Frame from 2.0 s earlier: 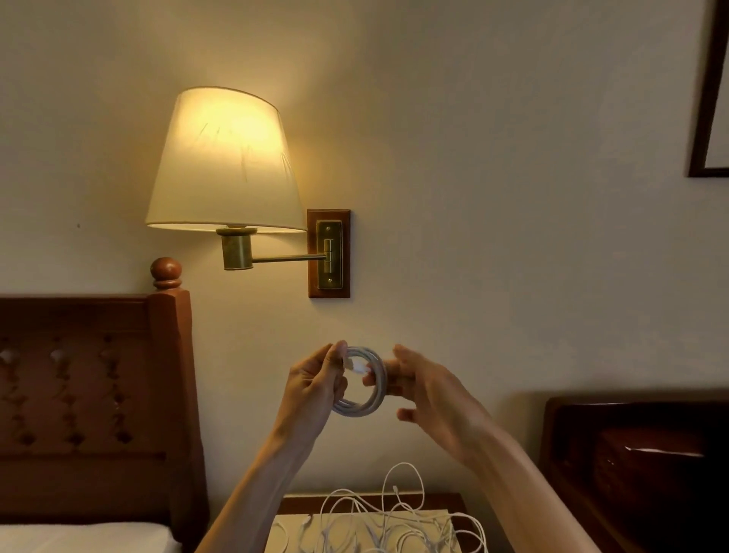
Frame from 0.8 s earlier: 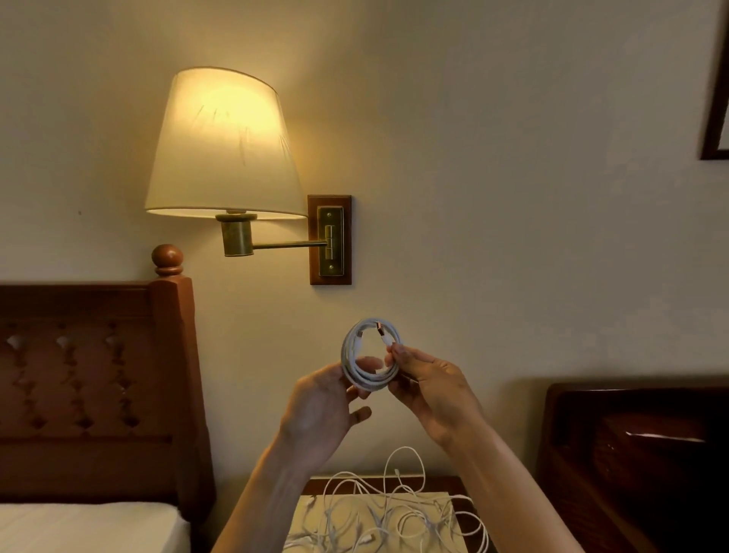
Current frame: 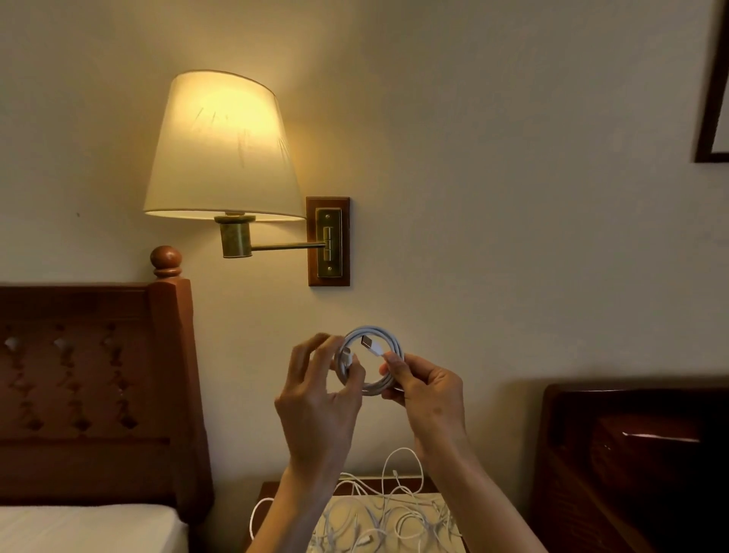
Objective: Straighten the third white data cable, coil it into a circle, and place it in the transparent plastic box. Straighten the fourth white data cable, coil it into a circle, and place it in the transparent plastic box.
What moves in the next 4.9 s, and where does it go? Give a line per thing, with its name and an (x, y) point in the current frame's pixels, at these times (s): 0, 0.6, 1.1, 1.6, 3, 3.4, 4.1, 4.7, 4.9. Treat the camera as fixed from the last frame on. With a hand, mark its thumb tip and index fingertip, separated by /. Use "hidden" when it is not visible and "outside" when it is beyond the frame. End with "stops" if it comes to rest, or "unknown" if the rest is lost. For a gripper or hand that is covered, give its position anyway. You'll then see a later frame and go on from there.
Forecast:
white data cable: (370, 360) (380, 388) (375, 410) (373, 415) outside outside outside stops
white data cable: hidden hidden hidden hidden (360, 524) (360, 524) (360, 524) (375, 494) (374, 477)
left hand: (358, 360)/(341, 338) (351, 374)/(348, 386) (346, 394)/(351, 397) (346, 394)/(347, 396) outside outside (371, 543)/(377, 526) (352, 492)/(359, 486) (340, 473)/(349, 466)
right hand: (391, 355)/(381, 357) (403, 382)/(389, 384) (400, 399)/(385, 386) (394, 412)/(388, 397) outside outside (427, 534)/(419, 527) (419, 490)/(418, 497) (411, 440)/(407, 446)

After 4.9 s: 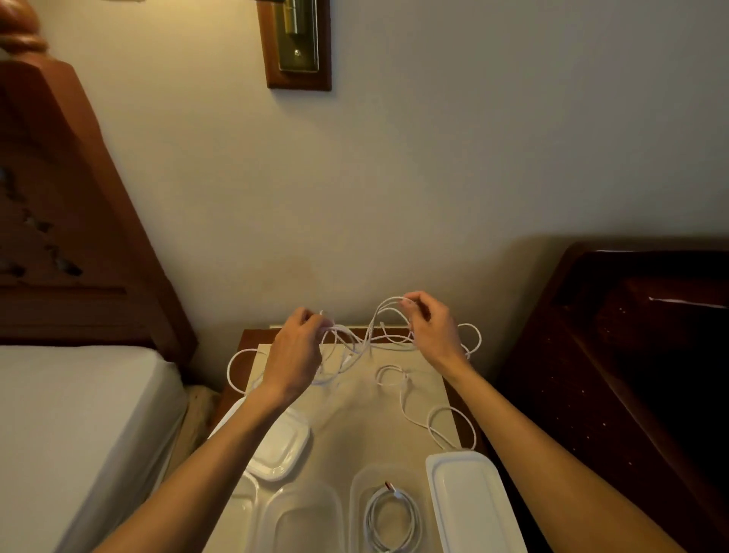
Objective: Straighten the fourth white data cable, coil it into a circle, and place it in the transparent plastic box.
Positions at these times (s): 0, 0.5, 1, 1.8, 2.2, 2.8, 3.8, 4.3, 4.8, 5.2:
white data cable: (359, 336) (328, 297) (348, 345) (363, 184) (395, 171) (362, 192) (300, 145) (399, 148) (423, 157) (400, 143)
left hand: (320, 329)/(330, 323) (315, 237)/(328, 241) (316, 327)/(329, 331) (334, 24)/(355, 45) outside/(285, 10) (342, 165)/(358, 154) (263, 107)/(274, 109) (319, 248)/(317, 283) (451, 133)/(410, 188) (371, 28)/(353, 115)
right hand: (405, 298)/(399, 304) (401, 311)/(393, 305) (391, 289)/(383, 301) (371, 215)/(435, 195) (379, 255)/(375, 262) (381, 174)/(367, 199) (340, 217)/(326, 241) (535, 39)/(498, 45) (428, 99)/(390, 154) (436, 86)/(411, 106)

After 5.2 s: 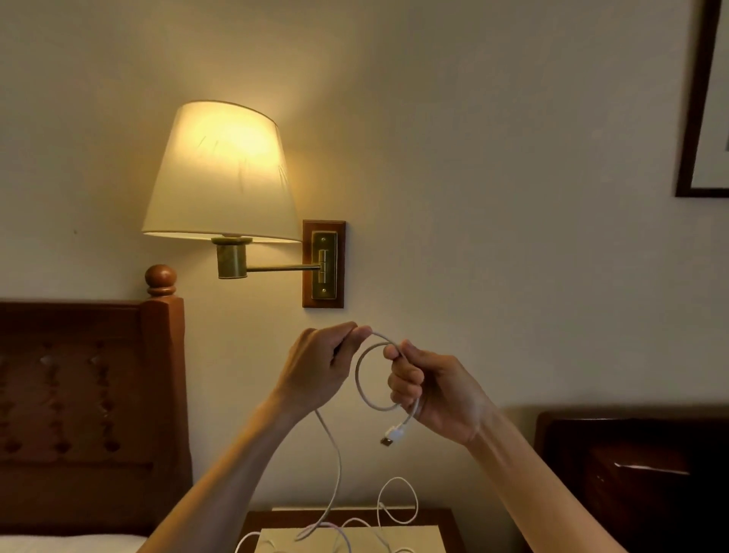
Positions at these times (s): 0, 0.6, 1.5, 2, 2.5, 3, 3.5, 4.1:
white data cable: (380, 376) (406, 351) (379, 389) (439, 305) (376, 371) (390, 344) (393, 370) (373, 399)
left hand: (368, 326)/(360, 354) (328, 416)/(322, 439) (369, 346)/(363, 366) (357, 411)/(346, 438) (372, 353)/(366, 380) (341, 368)/(339, 397) (408, 403)/(382, 433) (356, 352)/(345, 375)
right hand: (397, 344)/(385, 357) (424, 322)/(435, 322) (387, 351)/(379, 380) (458, 271)/(465, 279) (372, 343)/(366, 374) (406, 307)/(412, 318) (385, 332)/(379, 358) (382, 351)/(377, 378)

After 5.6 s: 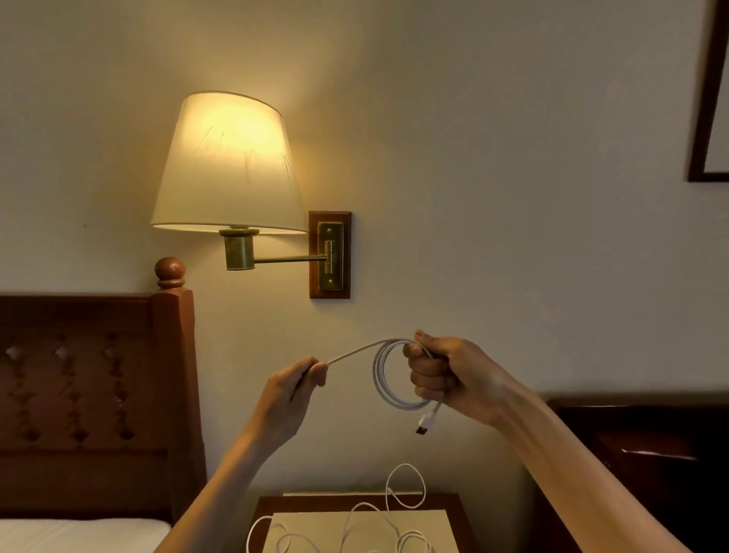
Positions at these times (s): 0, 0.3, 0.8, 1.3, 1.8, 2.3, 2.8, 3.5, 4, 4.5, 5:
white data cable: (401, 374) (404, 377) (378, 375) (370, 368) (379, 359) (390, 350) (374, 367) (368, 371) (366, 371) (371, 362) (369, 370)
left hand: (325, 364)/(324, 384) (303, 395)/(313, 393) (363, 378)/(378, 382) (393, 375)/(379, 374) (372, 376)/(361, 370) (413, 461)/(406, 467) (339, 326)/(357, 352) (352, 340)/(342, 374) (350, 340)/(339, 375) (345, 334)/(338, 365) (344, 338)/(339, 368)
right hand: (415, 331)/(417, 354) (419, 337)/(423, 358) (400, 342)/(403, 360) (395, 330)/(390, 360) (404, 325)/(393, 353) (412, 313)/(404, 334) (384, 319)/(388, 348) (403, 350)/(398, 360) (386, 363)/(382, 364) (378, 366)/(400, 334) (373, 409)/(386, 365)

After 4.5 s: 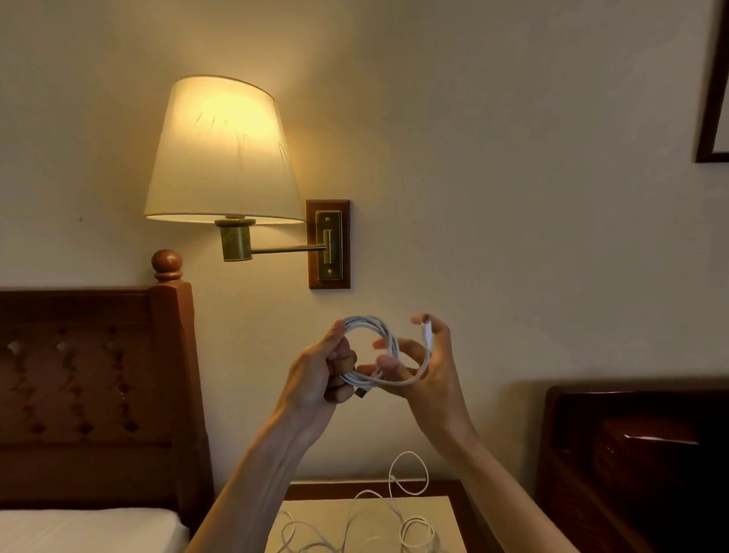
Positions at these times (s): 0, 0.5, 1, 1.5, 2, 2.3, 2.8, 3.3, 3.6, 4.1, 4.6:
white data cable: (370, 352) (369, 360) (371, 358) (373, 363) (373, 368) (373, 375) (376, 397) outside outside outside outside
left hand: (343, 324)/(336, 356) (343, 328)/(338, 358) (346, 332)/(341, 368) (346, 339)/(340, 374) (355, 347)/(359, 347) (358, 364)/(354, 347) (362, 371)/(354, 367) outside outside outside outside
right hand: (377, 356)/(399, 323) (373, 400)/(385, 354) (417, 362)/(412, 356) (399, 352)/(381, 347) (395, 358)/(387, 342) (395, 364)/(385, 351) (395, 377)/(380, 373) outside outside outside outside

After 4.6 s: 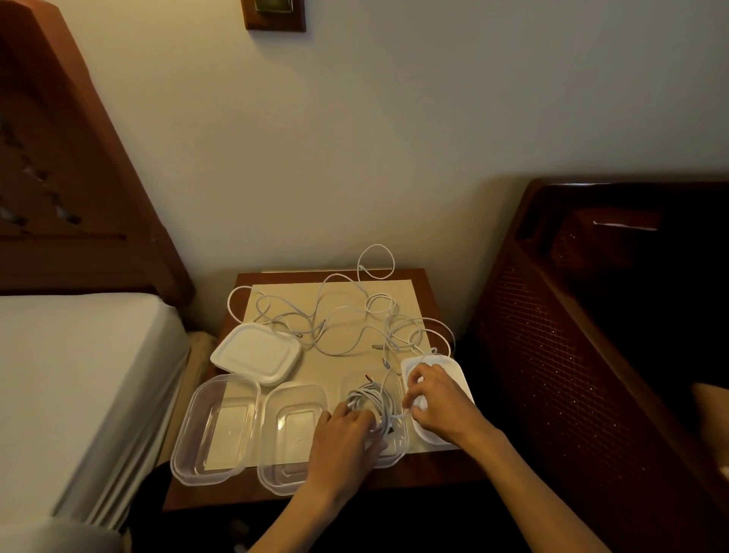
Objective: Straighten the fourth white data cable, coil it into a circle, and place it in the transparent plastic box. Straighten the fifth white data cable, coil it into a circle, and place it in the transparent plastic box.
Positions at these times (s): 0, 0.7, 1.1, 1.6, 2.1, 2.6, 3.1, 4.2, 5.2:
white data cable: (371, 407) (372, 407) (370, 409) (368, 382) (368, 382) (368, 382) hidden hidden hidden
white plastic box lid: (256, 351) (256, 351) (256, 351) (256, 348) (252, 340) (325, 406) (370, 411) (374, 415) (378, 411)
left hand: (390, 434)/(379, 422) (371, 422)/(371, 420) (381, 427)/(369, 425) (224, 341)/(220, 346) (222, 331)/(219, 333) (293, 358)/(299, 354) (344, 384)/(356, 370) (350, 401)/(353, 375) (357, 354)/(351, 342)
right hand: (405, 402)/(397, 401) (370, 342)/(364, 341) (373, 358)/(367, 361) (290, 348)/(297, 345) (287, 344)/(298, 342) (352, 417)/(347, 400) (395, 420)/(394, 387) (391, 409)/(390, 383) (394, 333)/(396, 319)

